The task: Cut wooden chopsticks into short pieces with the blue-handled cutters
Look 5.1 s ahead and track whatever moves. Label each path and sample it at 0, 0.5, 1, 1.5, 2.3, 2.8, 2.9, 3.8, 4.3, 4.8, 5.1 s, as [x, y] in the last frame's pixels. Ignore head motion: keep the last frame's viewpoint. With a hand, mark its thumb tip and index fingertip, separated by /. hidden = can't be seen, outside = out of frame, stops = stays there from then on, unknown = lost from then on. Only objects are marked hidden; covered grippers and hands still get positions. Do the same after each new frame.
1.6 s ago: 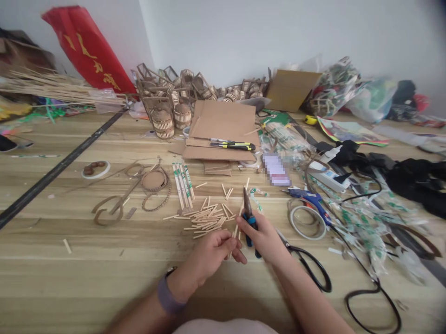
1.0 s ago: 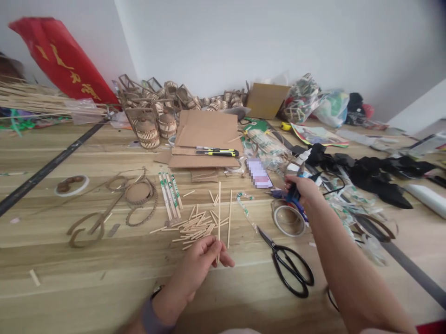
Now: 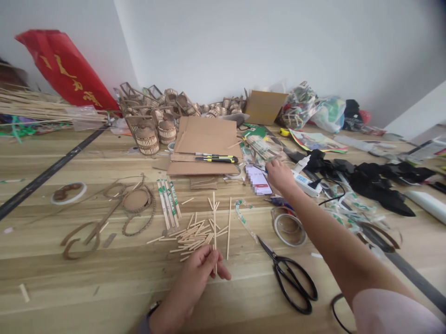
blue-handled cutters: [275, 167] [274, 139] [235, 242] [226, 249] [231, 258] [233, 263] [233, 264] stops
wooden chopstick: [215, 230] [213, 227] [200, 221] [186, 212] [199, 214] [221, 232] [222, 232] [226, 237] [228, 236] [227, 239] [226, 239]
left hand: [221, 247]/[221, 262] [219, 244]/[220, 261] [210, 237]/[213, 247] [203, 235]/[208, 245] [210, 240]/[211, 252] [222, 255]/[224, 267] [223, 256]/[224, 268] [226, 264]/[226, 281] [225, 264]/[224, 282] [224, 258]/[222, 275] [224, 257]/[222, 277]
right hand: [264, 173]/[265, 168] [268, 141]/[270, 137] [219, 254]/[219, 227] [206, 267]/[216, 248] [227, 277]/[217, 261] [232, 284]/[225, 278] [232, 284]/[224, 278] [233, 289]/[227, 288] stops

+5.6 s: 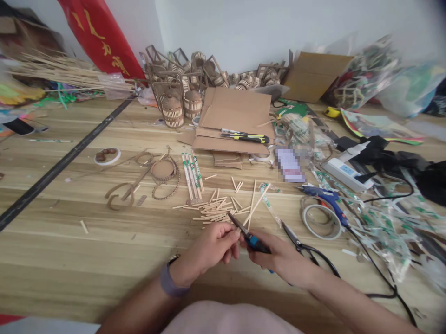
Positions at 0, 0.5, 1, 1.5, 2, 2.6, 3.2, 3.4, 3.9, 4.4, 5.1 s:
blue-handled cutters: [252, 240] [257, 225] [246, 222] [253, 233] [251, 235] [244, 229] [272, 239] [274, 246] [261, 246] stops
wooden chopstick: [251, 214] [263, 209] [268, 216] [259, 218] [251, 219] [233, 207] [235, 208] [244, 216] [251, 225] stops
left hand: [245, 230]/[241, 246] [237, 228]/[236, 240] [227, 227]/[229, 232] [243, 222]/[241, 232] [250, 235]/[245, 246] [241, 219]/[243, 226] [243, 221]/[241, 229] [249, 230]/[247, 237] [257, 240]/[252, 253] [256, 241]/[251, 257] [255, 238]/[249, 251]
right hand: [253, 259]/[246, 252] [251, 225]/[248, 219] [244, 222]/[244, 222] [250, 236]/[240, 230] [245, 237]/[233, 222] [234, 235]/[236, 213] [261, 246]/[262, 248] [265, 258]/[267, 262] [260, 262]/[254, 257] [262, 265]/[255, 261] [262, 266]/[253, 257]

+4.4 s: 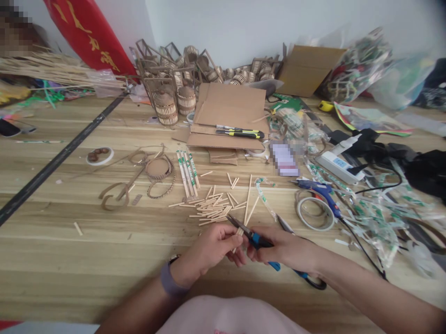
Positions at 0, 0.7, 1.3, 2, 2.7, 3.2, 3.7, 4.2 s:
blue-handled cutters: [255, 238] [256, 240] [255, 241] [261, 234] [245, 216] [253, 225] [245, 224] [242, 225]
wooden chopstick: [247, 221] [249, 221] [249, 221] [238, 199] [247, 215] [242, 231] [236, 234] [231, 217]
left hand: [251, 235]/[247, 251] [250, 232]/[245, 245] [246, 231]/[244, 246] [232, 213]/[234, 225] [229, 221]/[229, 230] [242, 220]/[237, 230] [247, 230]/[240, 241] [241, 221]/[239, 228]
right hand: [257, 258]/[251, 255] [257, 259]/[249, 251] [257, 259]/[248, 252] [253, 242]/[252, 241] [239, 216]/[240, 216] [247, 227]/[241, 224] [239, 226]/[229, 214] [232, 233]/[233, 210]

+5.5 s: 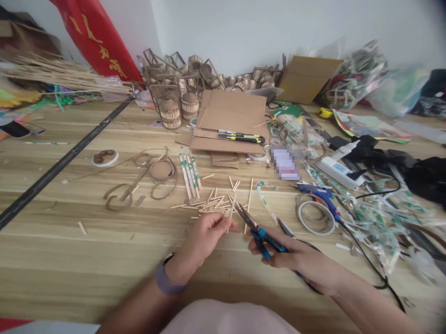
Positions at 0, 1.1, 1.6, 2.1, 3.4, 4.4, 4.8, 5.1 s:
blue-handled cutters: [261, 236] [254, 239] [254, 239] [253, 240] [246, 225] [248, 226] [253, 223] [261, 206]
wooden chopstick: [231, 212] [243, 225] [243, 226] [242, 228] [236, 226] [234, 231] [232, 230] [229, 223]
left hand: [236, 218]/[236, 229] [247, 230]/[242, 251] [246, 232]/[243, 244] [246, 228]/[241, 243] [231, 229]/[238, 225] [242, 225]/[242, 227] [242, 225]/[241, 229] [237, 218]/[235, 226]
right hand: [270, 264]/[249, 240] [268, 267]/[247, 250] [264, 260]/[252, 254] [265, 268]/[246, 249] [246, 229]/[241, 224] [236, 235]/[235, 226] [240, 230]/[243, 224] [253, 210]/[256, 210]

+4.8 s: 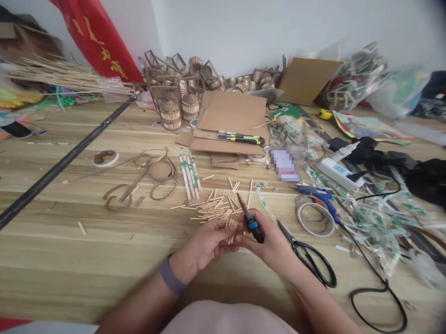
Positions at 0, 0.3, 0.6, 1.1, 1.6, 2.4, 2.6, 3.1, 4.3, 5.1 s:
blue-handled cutters: [252, 225] [260, 207] [250, 206] [253, 205] [253, 208] [244, 225] [259, 231] [259, 247] [255, 244] [254, 244]
wooden chopstick: [249, 202] [249, 202] [253, 207] [250, 198] [247, 197] [224, 197] [228, 199] [248, 214] [250, 212] [249, 209]
left hand: [241, 227]/[240, 231] [236, 219]/[234, 227] [221, 214]/[226, 203] [230, 226]/[238, 218] [244, 227]/[247, 238] [237, 219]/[236, 231] [236, 221]/[236, 225] [247, 239]/[246, 250] [248, 242]/[247, 257] [250, 242]/[248, 259]
right hand: [239, 231]/[242, 225] [253, 211]/[255, 211] [251, 211]/[250, 200] [260, 215]/[259, 208] [247, 216]/[243, 215] [230, 235]/[235, 215] [249, 241]/[247, 234] [261, 268]/[251, 257] [257, 265]/[245, 256] [260, 267]/[247, 257]

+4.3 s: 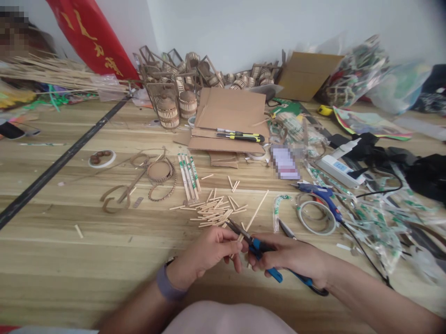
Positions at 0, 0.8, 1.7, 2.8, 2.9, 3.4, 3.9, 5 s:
blue-handled cutters: [256, 245] [255, 245] [255, 245] [253, 242] [252, 242] [251, 243] [251, 241] [278, 227]
wooden chopstick: [252, 220] [252, 218] [254, 216] [249, 218] [249, 218] [249, 219] [251, 216] [246, 200]
left hand: [249, 244]/[248, 259] [251, 243]/[249, 260] [248, 239]/[245, 250] [243, 230]/[241, 246] [242, 230]/[240, 247] [241, 231]/[240, 247] [244, 227]/[242, 242] [229, 222]/[231, 233]
right hand: [259, 267]/[246, 257] [262, 269]/[248, 258] [262, 267]/[249, 257] [256, 261]/[242, 247] [255, 261]/[241, 247] [253, 262]/[241, 251] [252, 258]/[242, 247] [258, 223]/[256, 221]

